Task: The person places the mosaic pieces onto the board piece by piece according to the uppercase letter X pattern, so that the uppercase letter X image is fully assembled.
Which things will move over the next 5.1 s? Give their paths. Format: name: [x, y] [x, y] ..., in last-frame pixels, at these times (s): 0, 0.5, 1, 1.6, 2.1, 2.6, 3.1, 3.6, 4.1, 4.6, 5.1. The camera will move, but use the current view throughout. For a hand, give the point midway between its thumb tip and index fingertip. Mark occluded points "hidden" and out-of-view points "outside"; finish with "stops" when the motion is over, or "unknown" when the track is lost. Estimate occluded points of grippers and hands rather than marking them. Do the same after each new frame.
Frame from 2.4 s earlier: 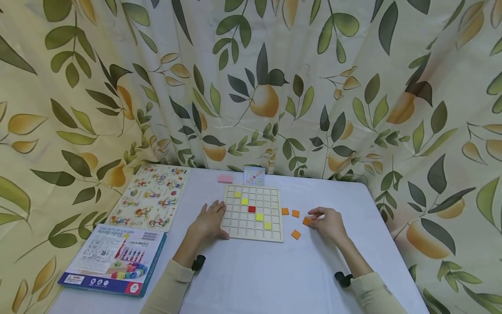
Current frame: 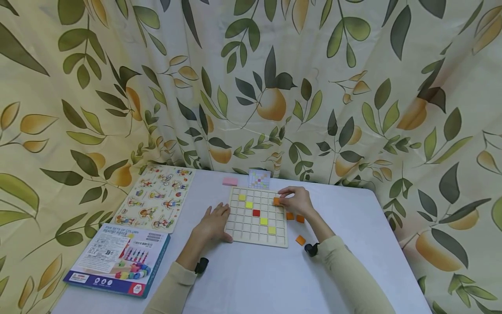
orange square mosaic tile: [300, 219] [300, 219] [300, 219] [300, 219] [300, 219] [302, 219] [303, 219] [299, 215] [291, 209] [280, 205] [271, 207]
small white pick-up stick: [288, 196] [284, 195] hidden hidden hidden hidden [312, 213] [308, 209] [302, 204] [291, 199] [281, 200]
right hand: [288, 196] [283, 195] [283, 197] [291, 200] [306, 215] [312, 217] [314, 214] [309, 210] [303, 204] [291, 200] [282, 201]

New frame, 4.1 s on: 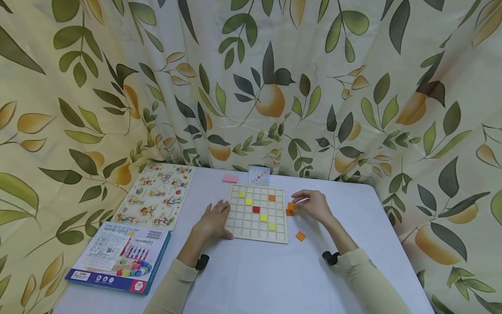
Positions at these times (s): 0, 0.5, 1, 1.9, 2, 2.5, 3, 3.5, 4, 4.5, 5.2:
orange square mosaic tile: [291, 206] [280, 202] [270, 203] [264, 202] stops
orange square mosaic tile: [289, 213] [289, 213] [289, 213] [289, 213] [289, 213] [289, 213] [289, 213] [289, 213] [291, 212] [292, 212] [274, 206]
small white pick-up stick: [302, 201] [290, 196] [281, 197] [272, 197] [273, 197] hidden hidden hidden hidden [301, 206] [286, 201]
right hand: [302, 201] [291, 197] [281, 198] [274, 198] [274, 198] [274, 200] [284, 199] [298, 208] [302, 210] [304, 207] [286, 203]

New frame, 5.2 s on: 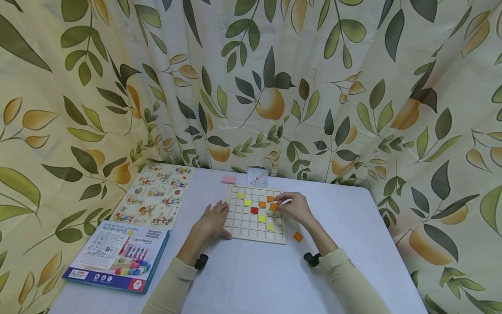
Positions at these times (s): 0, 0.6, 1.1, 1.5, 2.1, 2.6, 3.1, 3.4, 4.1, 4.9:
orange square mosaic tile: [273, 207] [259, 209] [250, 213] [248, 214] stops
orange square mosaic tile: [297, 236] [297, 236] [297, 236] [297, 236] [297, 236] [297, 236] [297, 236] [297, 236] [299, 236] [291, 224]
small white pick-up stick: [284, 202] [270, 204] [259, 207] [258, 207] hidden hidden hidden hidden [307, 230] [303, 219]
right hand: [284, 203] [270, 205] [261, 210] [259, 211] [256, 212] [265, 209] [286, 213] [299, 221] [309, 235] [303, 220]

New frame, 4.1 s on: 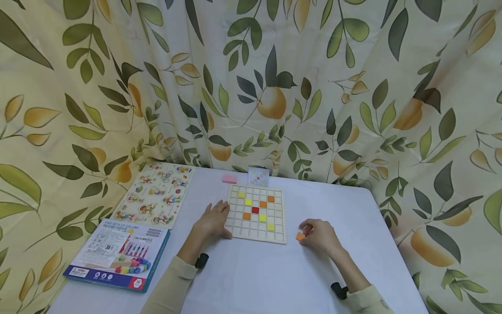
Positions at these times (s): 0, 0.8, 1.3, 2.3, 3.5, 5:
orange square mosaic tile: [300, 236] [292, 224] [278, 220] [255, 218] [239, 221] [236, 221]
small white pick-up stick: [308, 230] [304, 219] [290, 215] [267, 212] hidden hidden
right hand: [310, 235] [304, 220] [289, 216] [266, 213] [250, 216] [246, 221]

